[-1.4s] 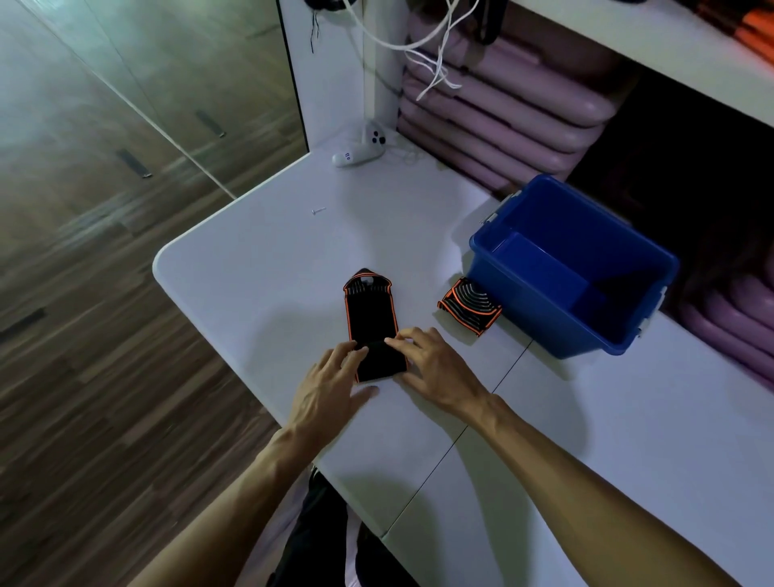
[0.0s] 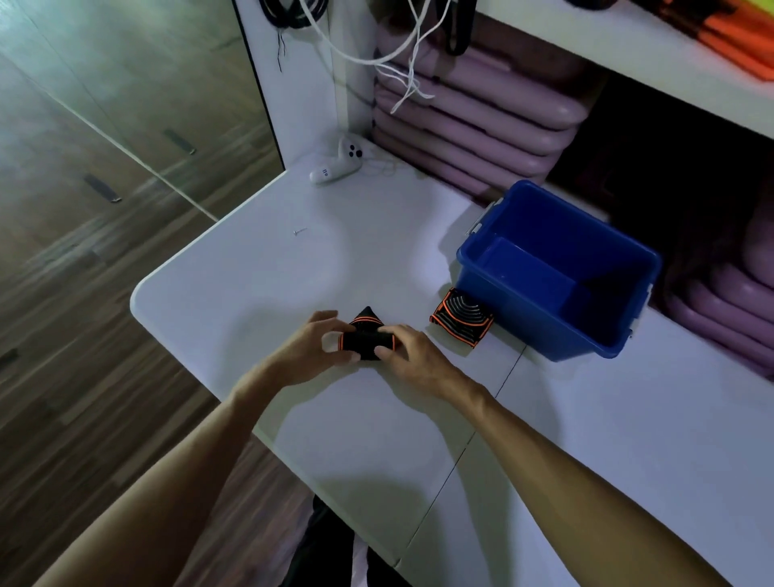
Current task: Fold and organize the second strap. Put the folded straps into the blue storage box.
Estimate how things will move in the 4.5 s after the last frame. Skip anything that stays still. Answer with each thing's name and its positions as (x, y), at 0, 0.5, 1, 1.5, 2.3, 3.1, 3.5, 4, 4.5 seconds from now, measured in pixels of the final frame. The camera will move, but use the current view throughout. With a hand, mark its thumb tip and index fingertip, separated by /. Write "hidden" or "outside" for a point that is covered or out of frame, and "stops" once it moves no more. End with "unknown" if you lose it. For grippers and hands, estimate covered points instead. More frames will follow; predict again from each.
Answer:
black strap with orange trim: (366, 340) (405, 278) (534, 244) (508, 246) stops
black strap with orange trim and gray stripes: (462, 318) (462, 318) (462, 318) (462, 318) (461, 322) (506, 314) (564, 272) (552, 271) (562, 266)
left hand: (356, 358)/(356, 331) (383, 289)/(401, 249) (509, 230)/(518, 189) (486, 226)/(500, 196) (424, 332)/(455, 292) (463, 285)/(495, 262) (499, 224)/(507, 187) (499, 224)/(499, 200) (501, 225)/(498, 202)
right hand: (377, 348)/(378, 331) (403, 298)/(426, 256) (529, 263)/(557, 230) (514, 266)/(527, 234) (480, 344)/(501, 305) (527, 332)/(536, 300) (576, 294)/(589, 262) (580, 279)/(579, 254) (552, 278)/(606, 233)

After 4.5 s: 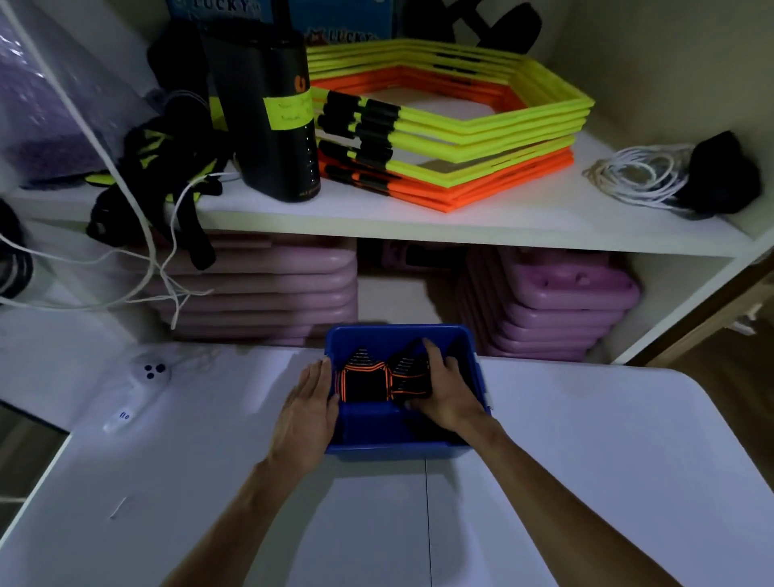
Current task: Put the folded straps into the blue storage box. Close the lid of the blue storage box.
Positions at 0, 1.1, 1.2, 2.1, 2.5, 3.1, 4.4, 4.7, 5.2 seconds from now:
blue box lid with black handle: hidden hidden hidden outside outside (397, 396) (394, 384) (388, 391) (391, 391)

